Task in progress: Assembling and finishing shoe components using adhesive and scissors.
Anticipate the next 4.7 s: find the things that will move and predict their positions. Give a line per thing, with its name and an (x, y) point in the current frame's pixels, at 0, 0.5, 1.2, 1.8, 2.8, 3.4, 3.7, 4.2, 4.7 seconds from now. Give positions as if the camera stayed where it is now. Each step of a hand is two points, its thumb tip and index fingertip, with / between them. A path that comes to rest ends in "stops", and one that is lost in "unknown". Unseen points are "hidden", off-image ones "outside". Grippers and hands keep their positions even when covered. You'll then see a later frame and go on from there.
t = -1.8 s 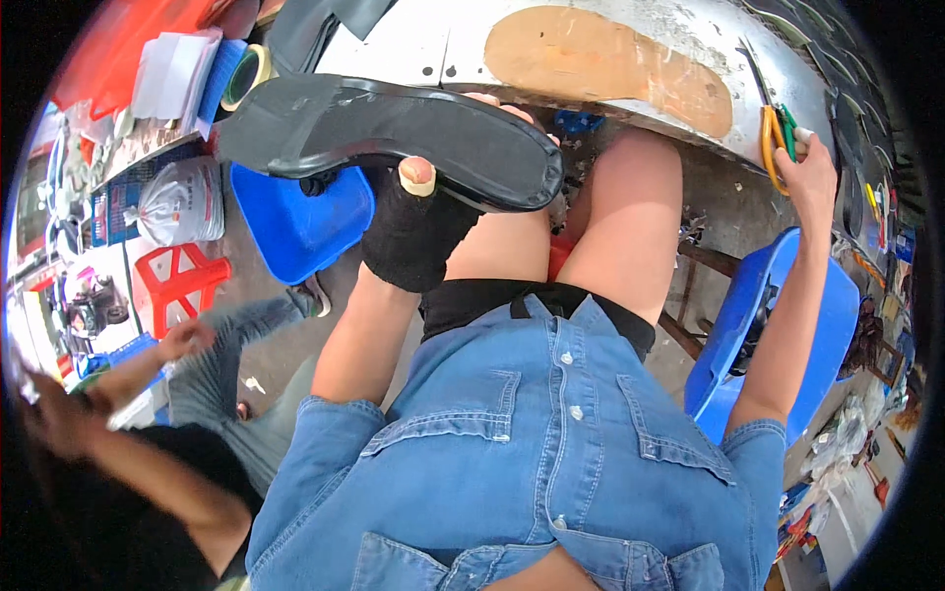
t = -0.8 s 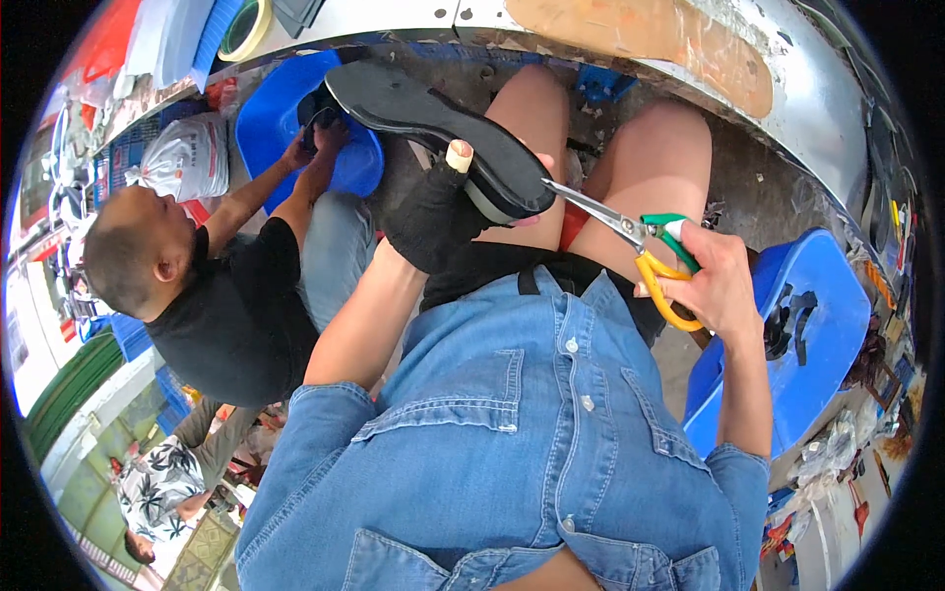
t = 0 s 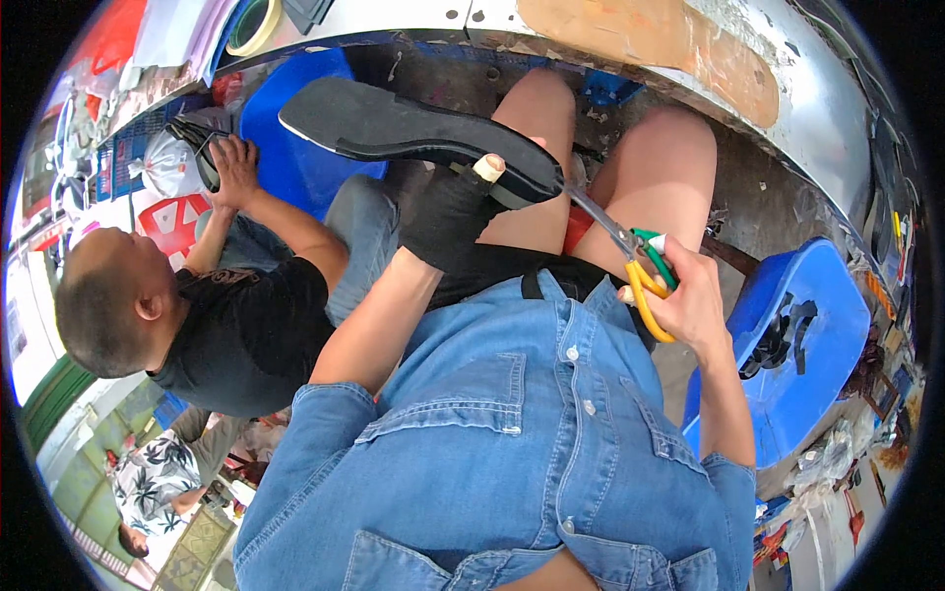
scissors with yellow and green handles: (631, 254) (622, 245) (648, 242) (681, 234) (806, 114) (816, 94) stops
black insole with wrapped edge: (421, 133) (393, 136) (421, 102) (393, 133) (575, 88) (678, 90) (745, 64) (756, 82) (747, 91)
left hand: (490, 158)/(525, 143) (511, 162)/(516, 119) (551, 161)/(549, 115) (567, 158)/(542, 51) (621, 264)/(680, 184) (674, 226)/(687, 191) (703, 152)/(686, 120) (723, 79)/(717, 83) (708, 75)/(712, 58)
right hand: (618, 294)/(647, 257) (614, 288)/(639, 248) (633, 273)/(670, 253) (651, 277)/(695, 236) (799, 139)/(819, 146) (738, 70)/(703, 66) (751, 99)/(730, 72) (819, 111)/(758, 77) (809, 124)/(783, 90)

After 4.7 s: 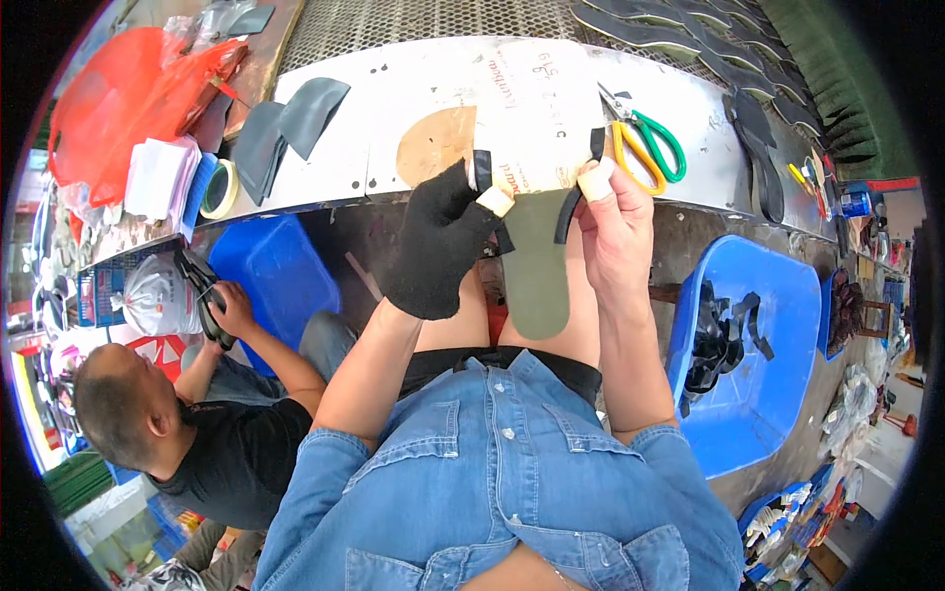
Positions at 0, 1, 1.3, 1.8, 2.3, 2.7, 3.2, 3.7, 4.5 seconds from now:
black insole with wrapped edge: (537, 185) (501, 131) (552, 87) (514, 95) (523, 99) (523, 99) (523, 99) (523, 99) (609, 164)
dark grey leather toe piece: (312, 114) (312, 114) (312, 114) (326, 91) (448, 139) (456, 134) (488, 117) (380, 169) (466, 142)
dark grey leather toe piece: hidden hidden hidden hidden hidden (423, 187) (330, 125) stops
left hand: (500, 193)/(510, 173) (399, 128)/(396, 127) (309, 110)/(288, 111) (316, 99)/(294, 99) (442, 181)/(431, 142) (439, 192)/(432, 145) (297, 129)/(271, 123) (337, 169)/(366, 154) (419, 127)/(452, 117)
right hand: (587, 182)/(566, 166) (556, 208)/(554, 160) (592, 143)/(613, 116) (560, 132)/(579, 98) (438, 173)/(449, 147) (456, 173)/(455, 152) (510, 130)/(509, 127) (512, 153)/(519, 110) (625, 173)/(602, 153)

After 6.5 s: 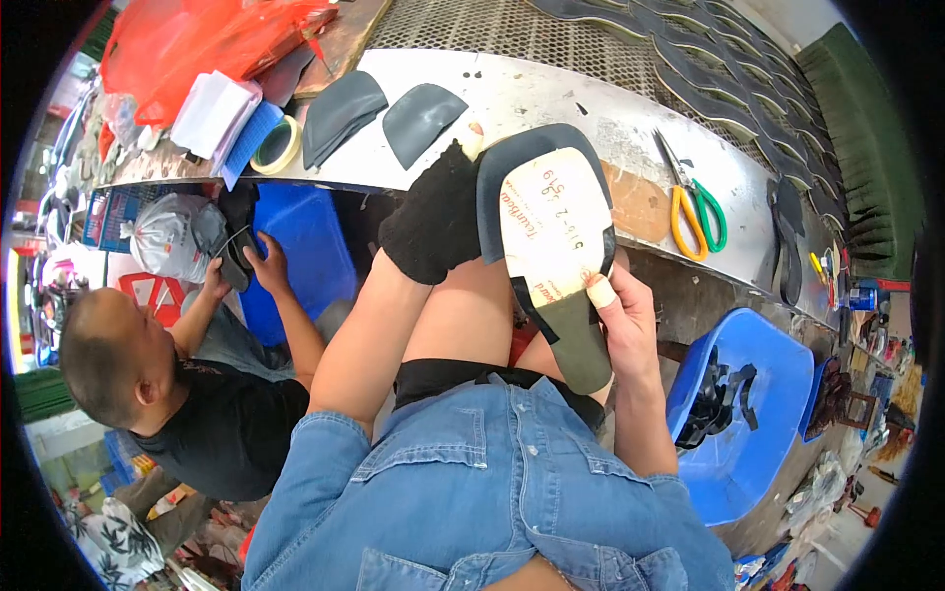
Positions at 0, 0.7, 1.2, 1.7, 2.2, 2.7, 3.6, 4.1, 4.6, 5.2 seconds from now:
black insole with wrapped edge: (561, 266) (560, 258) (573, 249) (592, 246) (585, 206) (561, 192) (645, 220) (699, 269) (715, 288) (677, 228)
dark grey leather toe piece: (532, 145) (537, 138) (560, 124) (585, 123) (586, 75) (482, 84) (647, 145) (708, 206) (722, 210) (655, 148)
left hand: (474, 136)/(528, 148) (477, 136)/(530, 145) (509, 166)/(529, 165) (540, 212)/(552, 190) (525, 181)/(539, 170) (584, 198)/(570, 179) (623, 177)/(620, 161) (691, 224)/(690, 197) (706, 231)/(711, 204) (664, 170)/(656, 145)
right hand: (592, 284)/(569, 261) (591, 270)/(566, 251) (603, 257)/(578, 240) (621, 245)/(595, 232) (637, 294)/(608, 249) (616, 300)/(639, 229) (668, 191)/(663, 175) (719, 200)/(726, 190) (739, 230)/(746, 215) (738, 245)/(725, 219)

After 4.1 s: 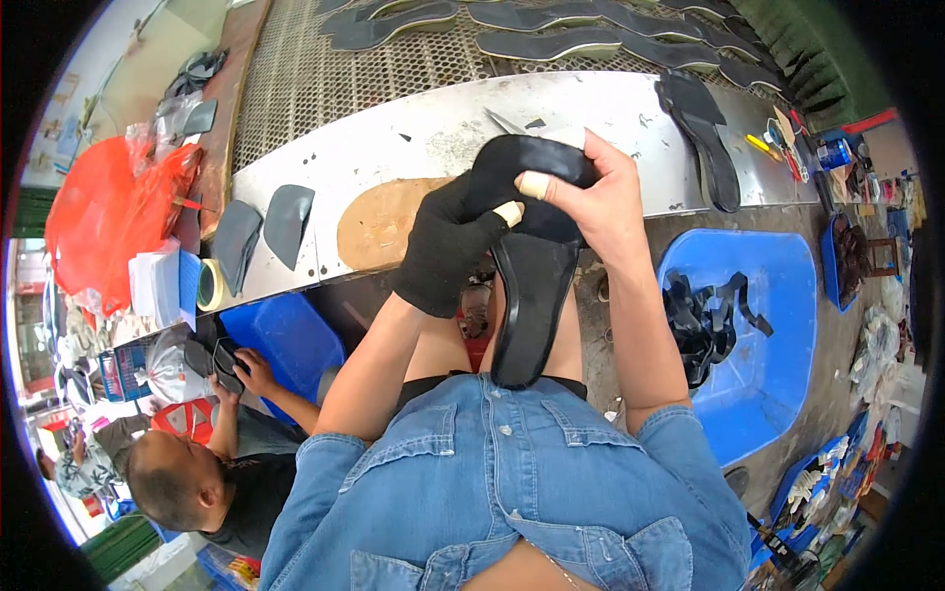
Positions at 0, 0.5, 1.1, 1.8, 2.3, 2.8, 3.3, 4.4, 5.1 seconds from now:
black insole with wrapped edge: (534, 259) (552, 266) (512, 210) (508, 185) (500, 184) (702, 127) stops
dark grey leather toe piece: (534, 177) (543, 170) (462, 140) (411, 159) (406, 147) (688, 94) stops
left hand: (511, 213)/(510, 180) (530, 213)/(530, 176) (466, 171)/(456, 146) (500, 202)/(511, 180) (527, 211)/(539, 197) (499, 227)/(508, 208) (327, 229)/(328, 219) (344, 226)/(336, 232) (337, 224)/(329, 226)
right hand: (531, 171)/(542, 152) (566, 192)/(583, 162) (594, 198)/(579, 171) (563, 274)/(614, 204) (568, 276)/(605, 211) (723, 168)/(753, 163) (897, 414)/(897, 430) (605, 248)/(625, 243) (527, 236)/(537, 224)

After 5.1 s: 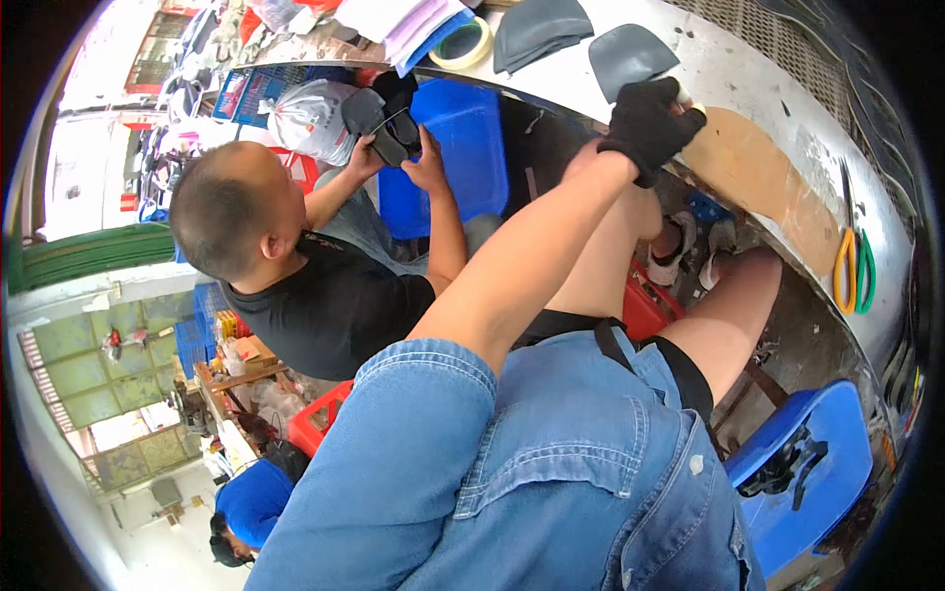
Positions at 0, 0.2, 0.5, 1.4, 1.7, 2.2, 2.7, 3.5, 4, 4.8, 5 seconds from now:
black insole with bare cream edge: (787, 12) (787, 12) (787, 12) (787, 12) (787, 12) (801, 51) (795, 154) stops
black leather strip: hidden hidden hidden hidden hidden hidden (828, 511) (828, 511) (828, 511) (809, 487) (861, 484)
tangled bunch of black strips: (783, 465) (783, 465) (783, 465) (783, 465) (783, 465) (783, 465) (783, 465) (779, 470) (795, 468) (793, 450) (793, 450)
left hand: (698, 117)/(682, 109) (691, 118)/(675, 110) (694, 114)/(675, 108) (661, 107)/(654, 120) (688, 119)/(684, 115) (665, 105)/(669, 105) (651, 74)/(654, 77) (763, 286)/(768, 285) (803, 458)/(803, 439) (756, 387)/(760, 376) (782, 399)/(783, 388)
right hand: (808, 286)/(816, 284) (797, 300)/(804, 297) (788, 314)/(796, 307) (896, 348)/(903, 327) (837, 111)/(851, 87) (829, 108)/(848, 101) (834, 424)/(845, 425) (802, 473)/(801, 474) (772, 485)/(778, 477) (822, 446)/(820, 446) (830, 517)/(834, 512)

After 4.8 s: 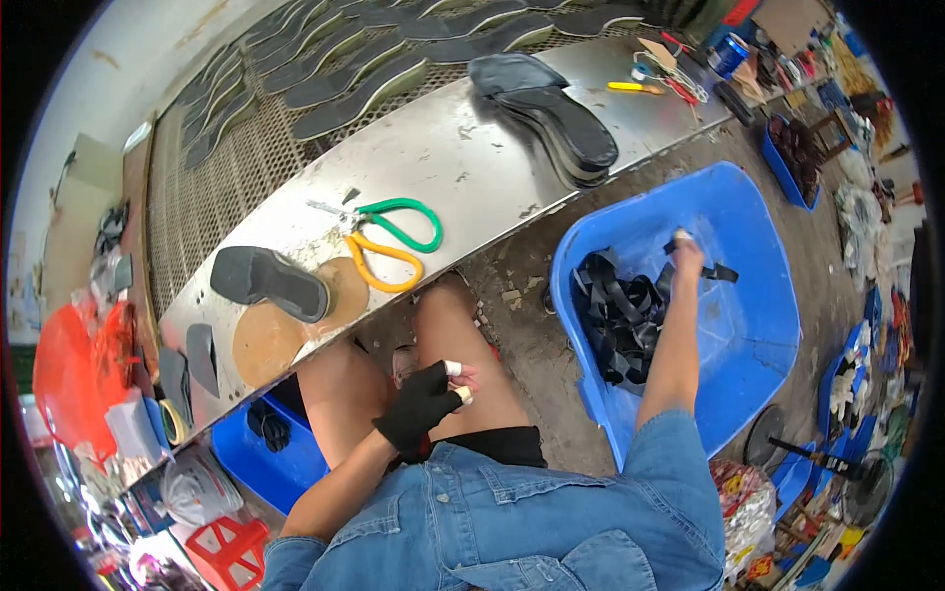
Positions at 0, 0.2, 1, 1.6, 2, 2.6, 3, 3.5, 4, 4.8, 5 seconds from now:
black insole with bare cream edge: (269, 281) (269, 281) (269, 281) (269, 281) (269, 281) (263, 267) (217, 265) (199, 424) (248, 260) (296, 524) (285, 528)
black leather strip: (703, 269) (672, 255) (211, 485) (204, 421) (214, 425) (178, 421) (180, 353) (175, 346) (177, 345) (174, 394) (167, 410)
left hand: (466, 391)/(471, 372) (465, 388)/(475, 367) (255, 445)/(262, 416) (292, 454)/(314, 447) (275, 377)/(308, 365) (182, 407)/(199, 376) (203, 345)/(219, 325) (181, 349)/(191, 311) (193, 340)/(202, 311) (191, 376)/(202, 337) (181, 394)/(193, 352)
right hand: (671, 235)/(672, 235) (714, 296)/(716, 281) (265, 387)/(270, 385) (299, 400)/(292, 396) (337, 427)/(330, 417) (302, 289)/(309, 243) (254, 357)/(253, 299) (258, 431)/(216, 367) (277, 364)/(264, 302) (239, 427)/(205, 416) (231, 431)/(196, 417)

